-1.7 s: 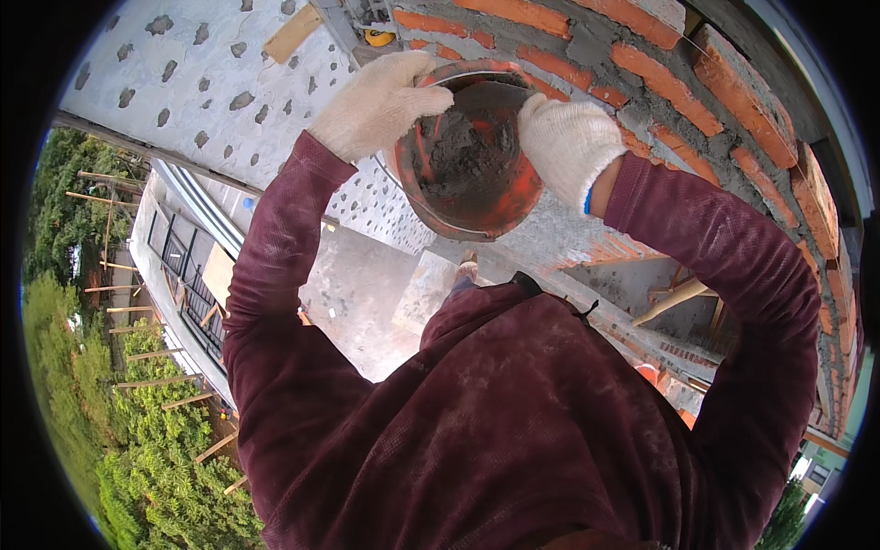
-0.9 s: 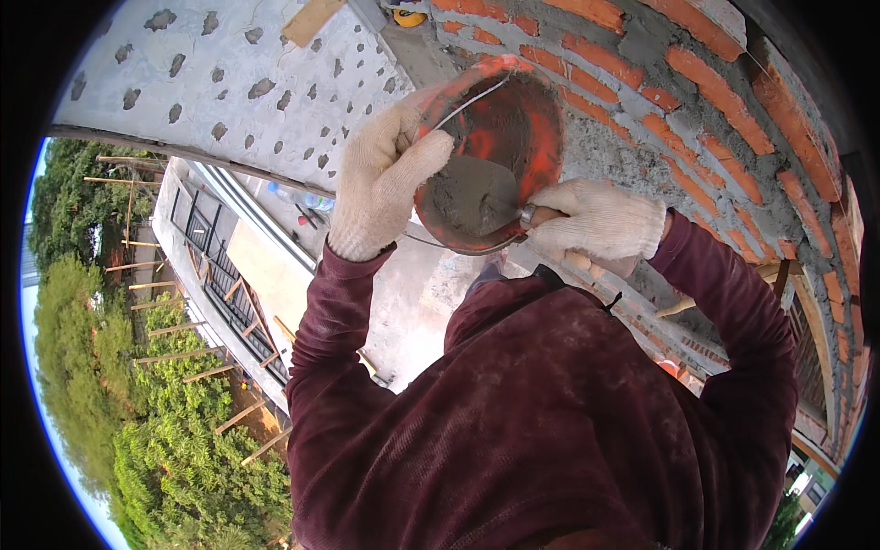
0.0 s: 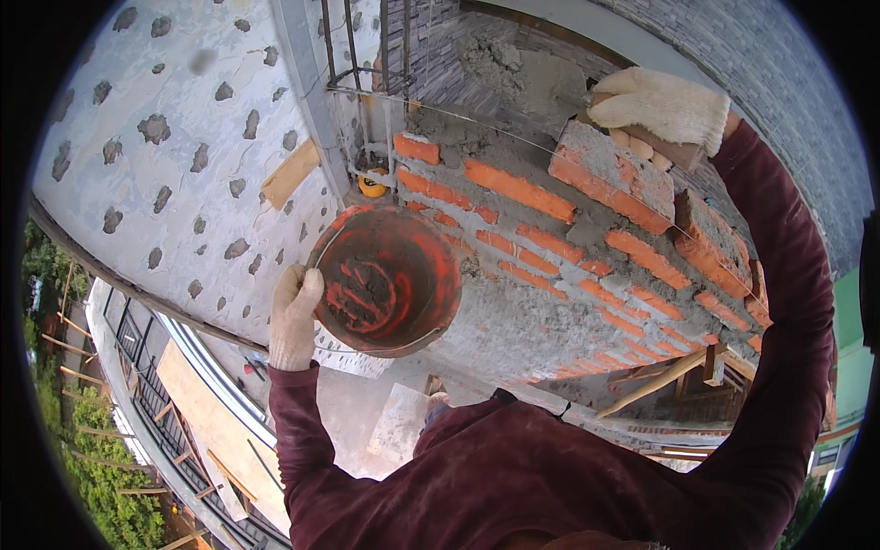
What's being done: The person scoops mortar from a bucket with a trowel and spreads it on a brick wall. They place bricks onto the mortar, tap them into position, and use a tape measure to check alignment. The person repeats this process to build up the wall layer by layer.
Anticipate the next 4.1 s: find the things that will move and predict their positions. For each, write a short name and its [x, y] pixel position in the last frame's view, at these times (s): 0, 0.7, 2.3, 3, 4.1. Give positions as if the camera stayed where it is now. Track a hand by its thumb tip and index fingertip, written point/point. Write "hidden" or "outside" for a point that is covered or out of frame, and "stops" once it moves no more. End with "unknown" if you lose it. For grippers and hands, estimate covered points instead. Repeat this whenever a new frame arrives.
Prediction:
orange mortar bucket: [384, 280] [365, 247] [436, 312] [549, 364] [540, 370]
wooden-handled trowel: [571, 94] [527, 114] [682, 184] [578, 344] [527, 379]
left hand: [311, 269]/[321, 285] [304, 228]/[305, 249] [374, 269]/[376, 283] [536, 312]/[508, 314] [536, 337]/[502, 333]
right hand: [598, 123]/[609, 138] [542, 90]/[545, 117] [733, 283]/[723, 252] [599, 379]/[599, 361] [566, 400]/[557, 389]

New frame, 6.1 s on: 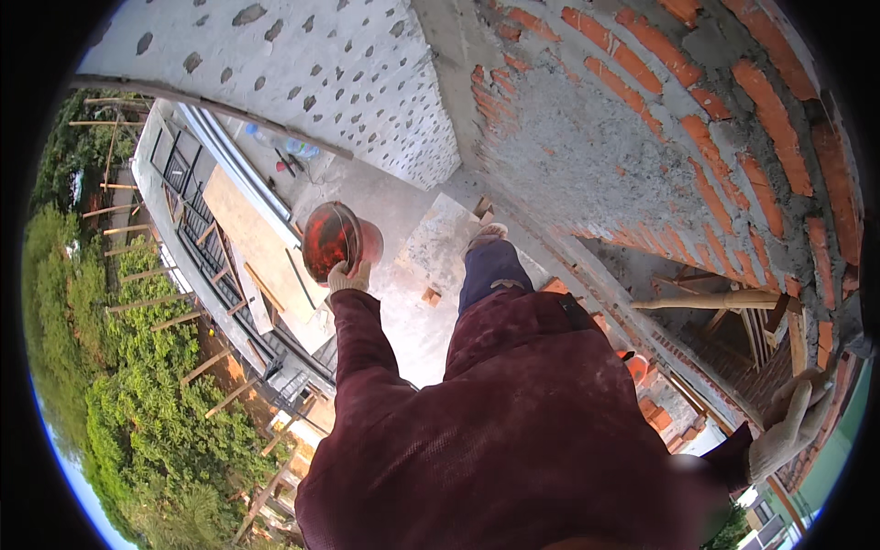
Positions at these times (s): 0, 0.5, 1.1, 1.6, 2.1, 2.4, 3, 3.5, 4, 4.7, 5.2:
wooden-handled trowel: hidden [690, 448] [530, 362] [598, 363] [597, 341] [600, 358] [563, 383] [552, 359] [555, 387] [543, 362] [551, 386]
chipped red brick: hidden [596, 349] [596, 349] [596, 349] [596, 349] [593, 347] [556, 313] [556, 325] [557, 325] [560, 329] [569, 339]
left hand: [361, 263]/[356, 259] [402, 200]/[408, 185] [543, 268]/[545, 262] [498, 272]/[499, 269] [519, 278]/[518, 276] [573, 294]/[581, 285] [564, 302]/[559, 298] [567, 314]/[560, 313] [566, 317]/[558, 316] [567, 323]/[560, 321] [568, 324]/[564, 323]
right hand: [816, 380]/[820, 365] [674, 446]/[675, 439] [519, 349]/[512, 352] [589, 363]/[591, 366] [586, 345]/[592, 346] [591, 356]/[594, 360] [551, 364]/[551, 372] [539, 348]/[537, 353] [547, 366]/[547, 371] [531, 353]/[530, 356] [554, 361]/[548, 363]

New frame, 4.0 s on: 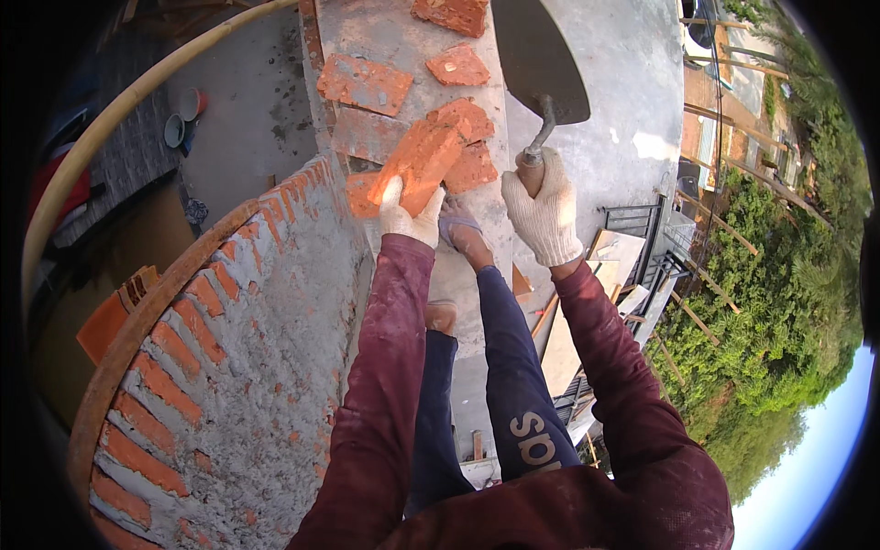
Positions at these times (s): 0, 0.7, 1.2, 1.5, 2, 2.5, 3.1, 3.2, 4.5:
wooden-handled trowel: [546, 99] [506, 136] [555, 141] [748, 364] hidden outside outside outside outside
chipped red brick: [418, 165] [417, 158] [413, 216] outside hidden outside outside outside outside
left hand: [390, 175]/[403, 171] [396, 168]/[407, 163] [390, 258]/[397, 224] outside/[327, 499] unknown
right hand: [512, 173]/[524, 157] [508, 191]/[515, 177] [492, 218]/[505, 193] [510, 545]/[505, 430] unknown

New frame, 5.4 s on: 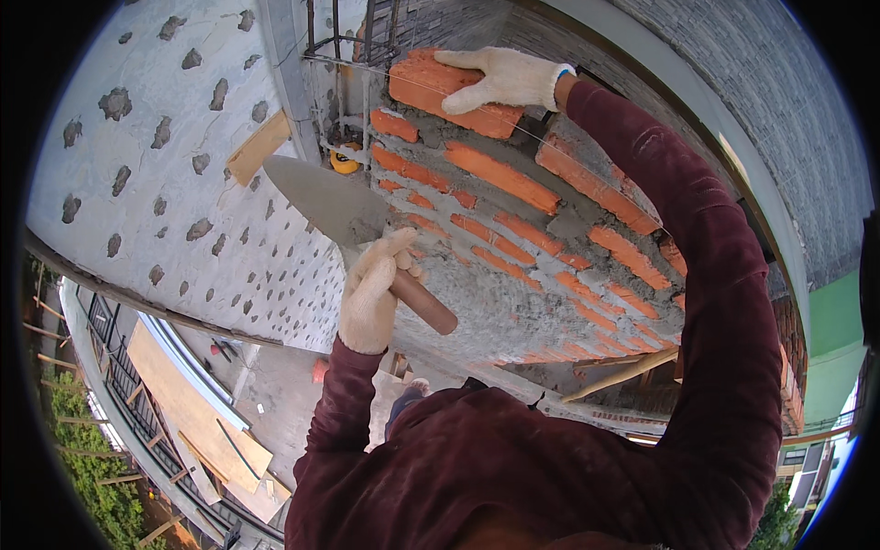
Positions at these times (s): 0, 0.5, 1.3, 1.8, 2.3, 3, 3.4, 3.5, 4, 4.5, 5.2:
wooden-handled trowel: [352, 227] [356, 209] [556, 48] [521, 62] [540, 38] [511, 34] [540, 47] [614, 90] [452, 195] [558, 236] [589, 260]
chipped red brick: [454, 94] [468, 90] [468, 90] [475, 94] [478, 93] [464, 92] [455, 93] [451, 95] [467, 93] [489, 101] [473, 92]
left hand: [385, 258]/[409, 235] [389, 241]/[410, 210] [408, 102]/[431, 58] [411, 99]/[434, 65] [415, 93]/[438, 63] [385, 87]/[413, 57] [379, 81]/[403, 60] [384, 69]/[405, 50] [454, 70]/[445, 66] [472, 81]/[455, 80] [448, 80]/[446, 64]
right hand: [445, 112]/[444, 60] [453, 79]/[459, 35] [607, 93]/[597, 69] [566, 90]/[556, 78] [570, 72]/[558, 52] [561, 78]/[550, 51] [591, 96]/[588, 87] [601, 178]/[598, 165] [458, 244]/[466, 250] [541, 289]/[527, 280] [583, 312]/[570, 316]

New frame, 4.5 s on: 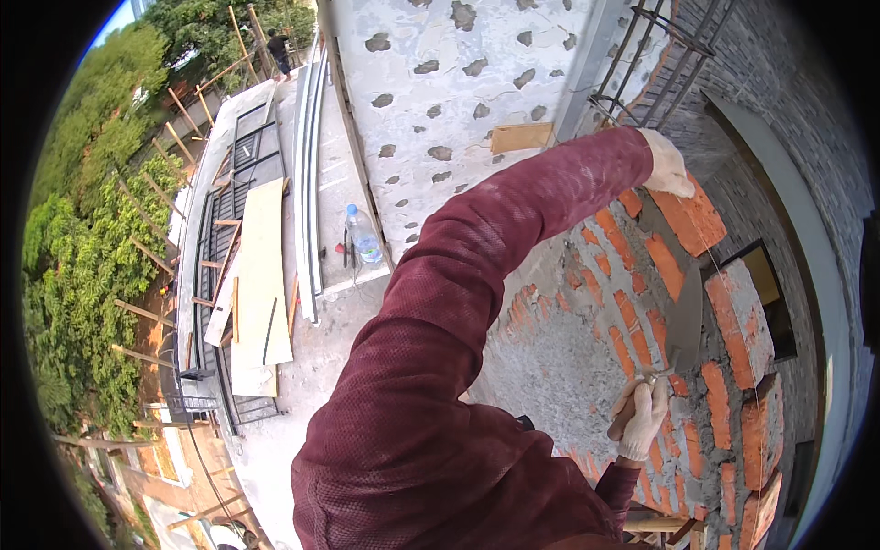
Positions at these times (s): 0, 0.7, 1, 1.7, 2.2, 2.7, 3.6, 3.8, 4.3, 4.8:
wooden-handled trowel: [679, 344] [688, 380] [710, 384] [724, 255] [795, 316] [767, 353] [772, 398] [771, 345] [772, 342] [765, 352]
chipped red brick: [687, 213] [680, 199] [676, 195] [695, 219] [676, 195] stops
left hand: [685, 191]/[671, 183] [671, 180]/[672, 167] [657, 194]/[674, 162] [677, 218]/[678, 187] [553, 303]/[563, 278] [406, 382]/[410, 383] [380, 92]/[326, 59] [380, 89]/[334, 61] [369, 105]/[334, 77] [356, 107]/[320, 85]
right hand: [644, 375]/[636, 365] [658, 416]/[646, 415] [672, 431]/[673, 423] [745, 240]/[749, 260] [794, 353]/[793, 343] [773, 395]/[781, 363] [778, 391]/[795, 345] [775, 398]/[791, 346] [779, 384]/[788, 357] [788, 373]/[784, 370]

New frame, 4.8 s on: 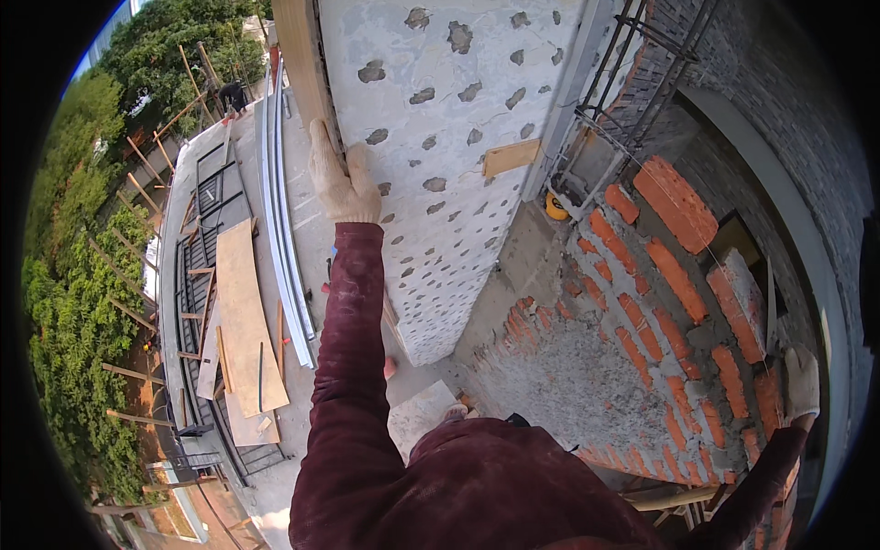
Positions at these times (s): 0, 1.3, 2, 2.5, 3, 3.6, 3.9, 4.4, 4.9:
yellow tape measure: [557, 206] [557, 206] [561, 207] [567, 211] [557, 203] [587, 278] [595, 318] [597, 360] [595, 352]
left hand: [361, 144]/[319, 121] [565, 226]/[547, 192] [566, 225]/[548, 189] [574, 217]/[553, 184] [567, 213]/[544, 184] [573, 284]/[565, 246] [576, 337]/[582, 277] [582, 339]/[585, 316] [587, 326]/[583, 320]
right hand: [795, 351]/[790, 348] [575, 459]/[574, 455] [578, 476]/[577, 472] [585, 477]/[585, 474] [582, 470]/[581, 465] [607, 346]/[580, 340] [602, 315]/[587, 287] [599, 342]/[598, 326] [567, 357]/[596, 316]

